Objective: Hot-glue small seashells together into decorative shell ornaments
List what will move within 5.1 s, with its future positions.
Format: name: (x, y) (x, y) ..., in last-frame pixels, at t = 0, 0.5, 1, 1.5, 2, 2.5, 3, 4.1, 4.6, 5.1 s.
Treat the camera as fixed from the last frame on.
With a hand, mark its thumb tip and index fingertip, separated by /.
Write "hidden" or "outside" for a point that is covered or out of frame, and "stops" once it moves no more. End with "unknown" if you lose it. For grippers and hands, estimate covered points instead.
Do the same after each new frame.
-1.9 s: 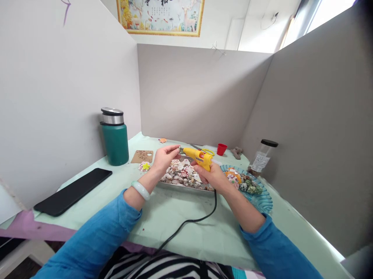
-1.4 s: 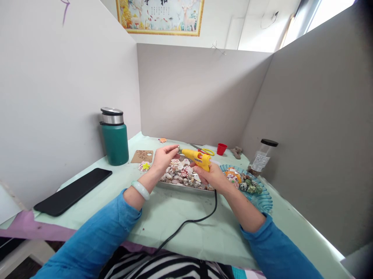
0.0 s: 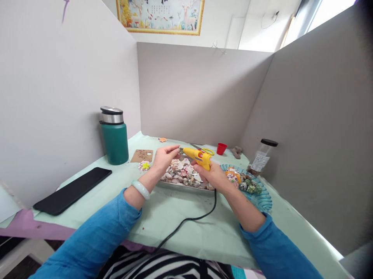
yellow hot glue gun: (199, 157) (199, 157) (199, 157) (198, 158) (198, 157) (198, 157) (197, 159) (196, 159) (192, 172) (192, 177)
small green seashell ornament: (179, 149) (179, 150) (179, 149) (179, 148) (179, 148) (178, 150) (178, 150) (178, 148) (182, 150) (191, 159)
left hand: (181, 149)/(180, 146) (180, 149)/(181, 147) (180, 149)/(181, 146) (180, 148)/(180, 146) (181, 149)/(181, 146) (179, 149)/(179, 148) (180, 149)/(180, 147) (178, 147)/(178, 145) (181, 149)/(182, 148) (191, 157)/(193, 155)
right hand: (194, 166)/(193, 166) (194, 167)/(192, 167) (194, 166)/(192, 166) (193, 167)/(192, 167) (193, 167)/(192, 166) (193, 167)/(192, 166) (193, 168)/(191, 167) (192, 169)/(192, 167) (190, 176)/(193, 171) (193, 166)/(192, 157)

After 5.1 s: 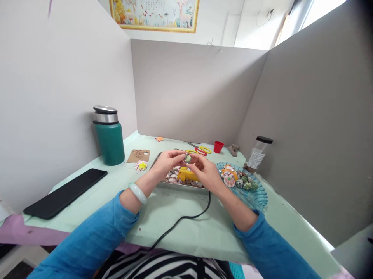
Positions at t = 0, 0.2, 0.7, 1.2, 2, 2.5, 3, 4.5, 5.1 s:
left hand: (187, 156)/(189, 154) (189, 158)/(191, 155) (190, 159)/(191, 157) (187, 160)/(190, 158) (191, 160)/(191, 154) (189, 163)/(192, 156) (190, 166)/(195, 159) (187, 156)/(191, 156) (186, 156)/(191, 154)
right hand: (190, 164)/(188, 156) (191, 164)/(189, 158) (191, 164)/(189, 160) (190, 165)/(189, 160) (194, 161)/(190, 156) (195, 160)/(198, 166) (196, 163)/(196, 168) (198, 160)/(192, 158) (194, 165)/(192, 159)

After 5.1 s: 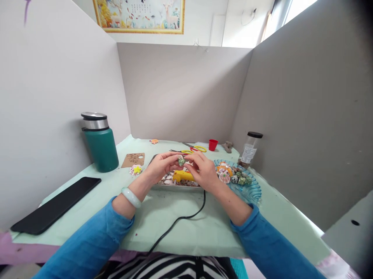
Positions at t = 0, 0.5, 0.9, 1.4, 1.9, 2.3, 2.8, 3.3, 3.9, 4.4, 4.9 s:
left hand: (179, 157)/(184, 155) (181, 158)/(185, 154) (180, 158)/(184, 154) (183, 160)/(186, 158) (184, 161)/(185, 158) (185, 165)/(187, 159) (183, 159)/(184, 170) (180, 156)/(180, 160) (186, 168)/(185, 161) (183, 161)/(185, 157) (182, 158)/(182, 163)

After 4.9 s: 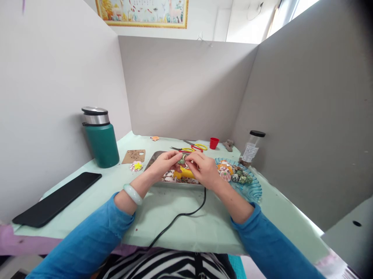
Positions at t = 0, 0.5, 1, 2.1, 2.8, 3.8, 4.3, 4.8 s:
small green seashell ornament: (182, 160) (186, 159) (185, 160) (184, 161) (185, 163) (185, 164) (186, 162) (189, 165)
left hand: (183, 155)/(183, 160) (187, 164)/(187, 156) (186, 160)/(186, 155) (185, 161)/(188, 157) (185, 160)/(189, 158) (184, 160)/(189, 159) (183, 158)/(187, 157) (186, 162)/(187, 160)

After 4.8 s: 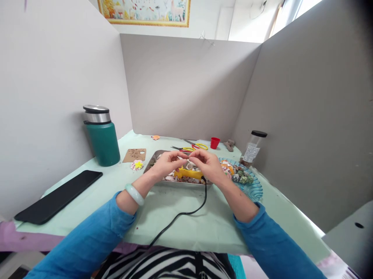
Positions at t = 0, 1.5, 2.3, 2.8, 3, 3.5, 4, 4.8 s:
small green seashell ornament: (189, 164) (190, 157) (181, 167) (183, 168) (184, 169) (190, 161) (191, 161) (182, 159)
left hand: (187, 162)/(188, 160) (184, 155)/(182, 154) (184, 159)/(183, 161) (185, 159)/(184, 161) (187, 160)/(185, 161) (191, 168)/(187, 160) (184, 156)/(184, 158) (183, 153)/(186, 154)
right hand: (191, 158)/(191, 160) (191, 162)/(188, 152) (188, 160)/(188, 153) (186, 162)/(184, 164) (186, 163)/(186, 166) (191, 156)/(191, 160) (196, 153)/(193, 151) (192, 159)/(187, 159)

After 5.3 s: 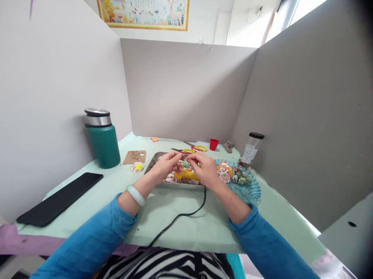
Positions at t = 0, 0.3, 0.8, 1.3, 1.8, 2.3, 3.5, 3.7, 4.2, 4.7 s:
left hand: (183, 154)/(184, 158) (185, 158)/(184, 160) (183, 158)/(182, 158) (186, 163)/(184, 156) (183, 156)/(182, 156) (181, 155)/(181, 157) (188, 164)/(190, 158) (186, 162)/(187, 154) (185, 160)/(187, 152) (183, 155)/(183, 153)

